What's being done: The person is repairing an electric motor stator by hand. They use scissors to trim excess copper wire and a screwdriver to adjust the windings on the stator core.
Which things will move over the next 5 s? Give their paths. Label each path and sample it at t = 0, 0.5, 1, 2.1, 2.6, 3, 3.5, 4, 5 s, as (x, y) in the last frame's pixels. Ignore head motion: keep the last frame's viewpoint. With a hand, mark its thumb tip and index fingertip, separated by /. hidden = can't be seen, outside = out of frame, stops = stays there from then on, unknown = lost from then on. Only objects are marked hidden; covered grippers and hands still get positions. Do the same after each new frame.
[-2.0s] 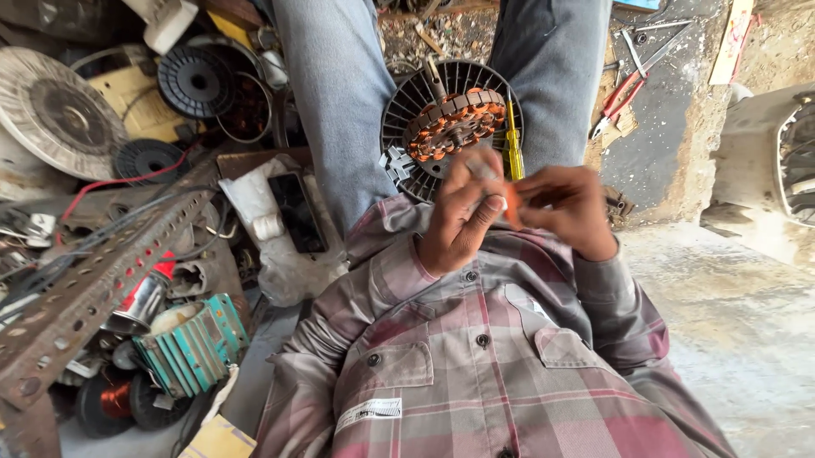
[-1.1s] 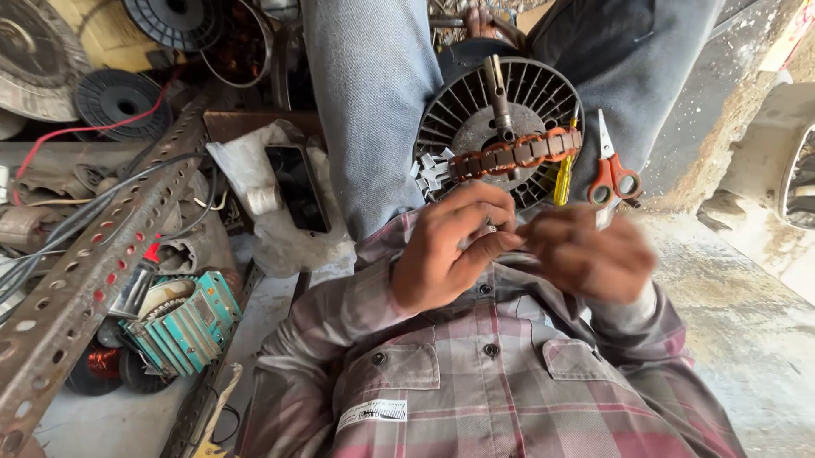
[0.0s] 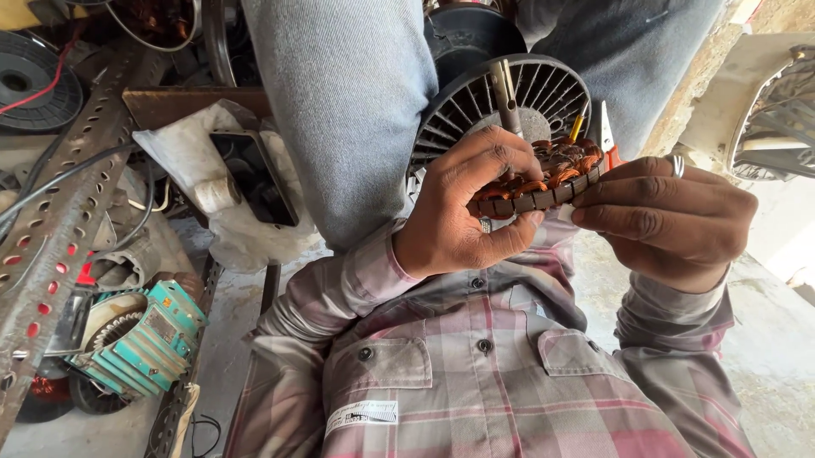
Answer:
copper-wound stator with shaft: (535, 179) (535, 175) (536, 170) (530, 195) (530, 192) (530, 187) (540, 167) (514, 121) (514, 121)
small white insulation strip: (567, 211) (550, 197) (552, 187) hidden hidden hidden hidden hidden hidden
left hand: (537, 211)/(536, 177) (536, 204)/(534, 176) (538, 197)/(538, 165) (552, 252)/(547, 217) (557, 250)/(563, 236) (547, 240)/(552, 215) (545, 209)/(542, 175) (425, 126)/(415, 100) (400, 116)/(393, 118)
right hand: (582, 207)/(583, 211) (555, 190)/(559, 193) (558, 190)/(555, 188) (581, 270)/(609, 243) (580, 266)/(629, 235) (574, 248)/(644, 230) (601, 204)/(646, 184) (520, 175)/(527, 166) (460, 158)/(461, 140)

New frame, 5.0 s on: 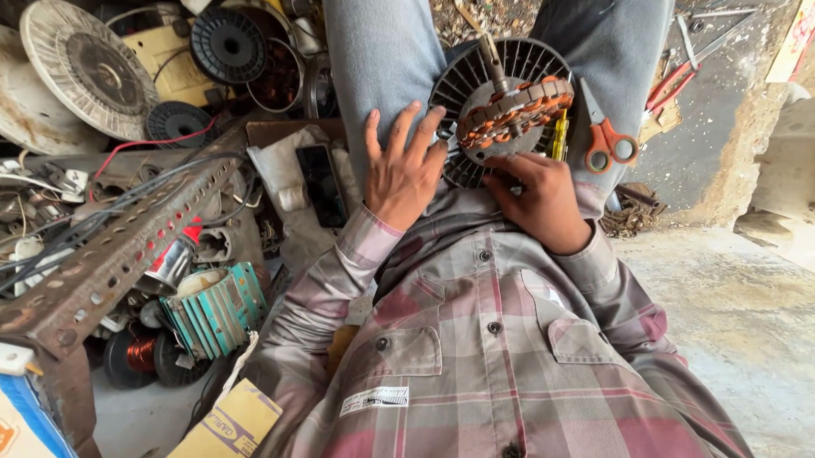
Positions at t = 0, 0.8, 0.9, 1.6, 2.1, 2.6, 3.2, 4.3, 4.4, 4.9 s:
copper-wound stator with shaft: (514, 113) (514, 113) (514, 113) (514, 113) (514, 113) (528, 127) (524, 136) (536, 143) (543, 144) (542, 153)
small white insulation strip: hidden hidden hidden (483, 186) hidden hidden (556, 155) (560, 175) (560, 174) hidden
left hand: (439, 151)/(433, 153) (461, 151)/(450, 147) (461, 150)/(454, 148) (478, 188)/(470, 180) (516, 184)/(511, 186) (540, 162)/(519, 114) (528, 162)/(523, 135) (549, 177)/(535, 148) (556, 179)/(542, 153) (570, 191)/(561, 167)
right hand: (490, 179)/(489, 162) (492, 176)/(493, 160) (488, 177)/(489, 162) (485, 188)/(486, 180) (525, 197)/(552, 187) (590, 132)/(597, 135) (574, 147)/(562, 151) (575, 170)/(590, 153) (582, 177)/(601, 157) (582, 179)/(635, 149)

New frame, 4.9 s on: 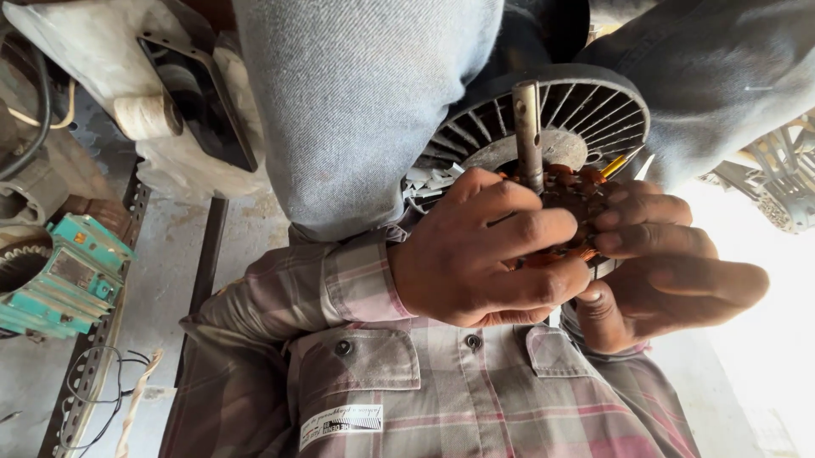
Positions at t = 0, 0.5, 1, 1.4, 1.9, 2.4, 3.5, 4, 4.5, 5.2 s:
copper-wound stator with shaft: (560, 219) (555, 212) (555, 204) (564, 196) (548, 159) (548, 159) (546, 179) (558, 200) (552, 197) (563, 211)
small white insulation strip: hidden hidden hidden hidden hidden hidden hidden (573, 205) (561, 207) (554, 243)
left hand: (570, 302)/(578, 277) (564, 275)/(564, 252) (556, 260)/(574, 243) (560, 238)/(564, 189) (450, 139)/(443, 114) (403, 107)/(411, 89) (520, 208)/(512, 150) (541, 216)/(554, 175) (540, 209)/(553, 189) (548, 264)/(545, 207)
right hand: (588, 283)/(661, 270) (578, 283)/(596, 251) (575, 267)/(598, 233) (583, 227)/(615, 182) (514, 183)/(528, 175) (420, 111)/(424, 94) (568, 206)/(587, 214) (591, 197)/(591, 212) (569, 199)/(572, 213) (570, 245)/(605, 230)

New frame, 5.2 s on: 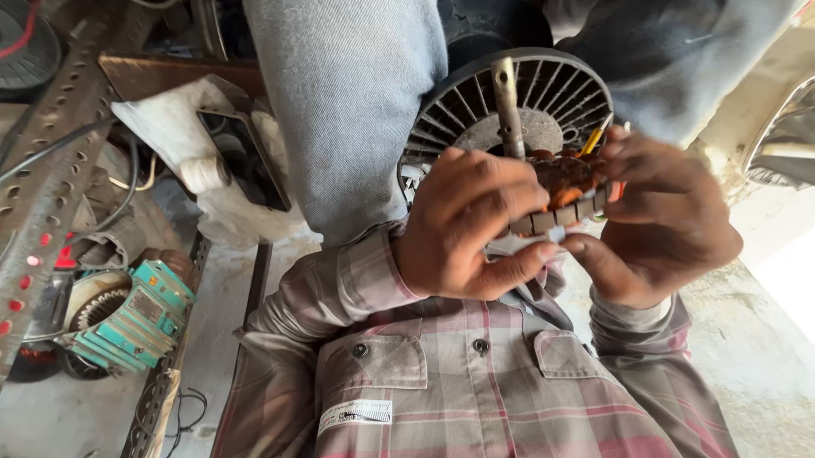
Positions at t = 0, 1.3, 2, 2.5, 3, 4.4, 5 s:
copper-wound stator with shaft: (550, 195) (538, 182) (523, 184) (523, 184) (523, 184) (539, 188) (541, 185)
left hand: (553, 253)/(538, 199) (556, 259)/(566, 230) (408, 167)/(402, 151) (411, 155)/(416, 147) (482, 256)/(475, 241) (529, 214)/(537, 175) (535, 213)/(538, 184)
right hand: (575, 234)/(607, 214) (571, 247)/(589, 215) (502, 214)/(505, 202) (440, 187)/(441, 172) (491, 252)/(496, 248) (582, 196)/(581, 212) (569, 199)/(572, 208)

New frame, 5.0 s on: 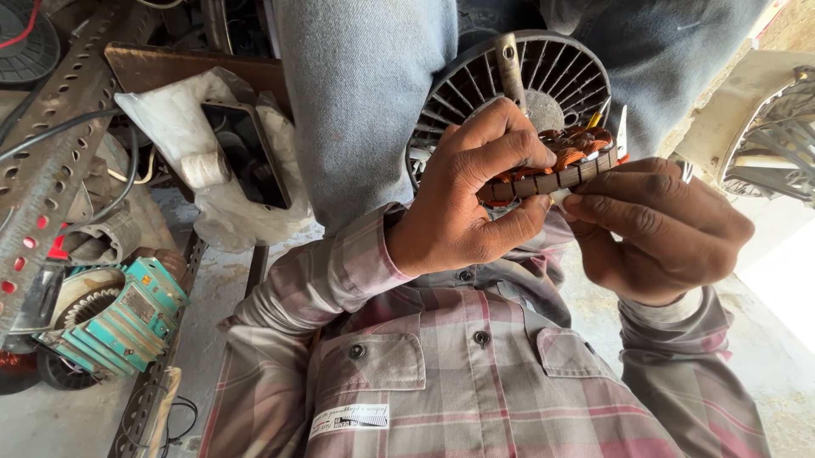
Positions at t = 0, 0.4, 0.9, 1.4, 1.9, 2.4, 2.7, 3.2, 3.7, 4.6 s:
copper-wound stator with shaft: (550, 167) (555, 167) (549, 184) (551, 193) (553, 177) (553, 175) (548, 182) (549, 185) (552, 187) (543, 184)
yellow screwdriver: (593, 121) (593, 121) (593, 121) (593, 121) (593, 121) (748, 228) (693, 172) (696, 178) (695, 181) (658, 154)
small white insulation strip: (560, 196) (555, 200) (561, 237) hidden hidden hidden hidden hidden hidden hidden
left hand: (540, 201)/(544, 171) (543, 204)/(543, 169) (561, 237)/(552, 200) (567, 249)/(560, 221) (562, 237)/(555, 209) (557, 227)/(550, 193) (562, 236)/(550, 202) (564, 240)/(554, 209) (566, 244)/(555, 214) (564, 228)/(545, 183)
right hand: (573, 187)/(577, 194) (566, 192)/(573, 194) (583, 242)/(641, 213) (583, 263)/(624, 228) (601, 206)/(622, 194) (719, 243)/(711, 225) (708, 216)/(731, 158) (742, 234)/(713, 182) (723, 232)/(697, 194) (628, 181)/(647, 174)

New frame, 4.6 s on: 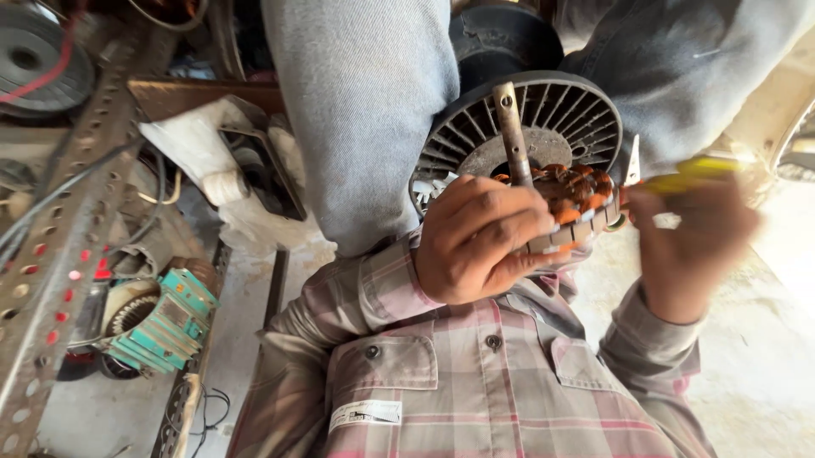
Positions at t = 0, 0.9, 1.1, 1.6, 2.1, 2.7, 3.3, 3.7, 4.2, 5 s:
copper-wound stator with shaft: (554, 210) (542, 107) (542, 107) (543, 137) (547, 174) (552, 175) (561, 183) (568, 212) (563, 220) (567, 202)
yellow screwdriver: (681, 178) (567, 164) stops
small white insulation strip: hidden hidden hidden (576, 212) (571, 203) (565, 212) (566, 220) (574, 257) hidden hidden
left hand: (572, 262)/(553, 218) (427, 152)/(423, 141) (444, 184)/(435, 174) (529, 190)/(512, 153) (535, 219)/(538, 170) (545, 217)/(545, 194) (553, 228)/(553, 192) (573, 271)/(572, 227) (567, 256)/(565, 239) (572, 245)/(567, 212)
right hand: (650, 198)/(670, 192) (453, 155)/(451, 145) (480, 175)/(481, 173) (581, 211)/(597, 207) (592, 199)/(586, 211) (584, 202)/(575, 213) (576, 215)/(589, 212) (597, 254)/(647, 229) (592, 267)/(685, 239) (581, 249)/(589, 202)

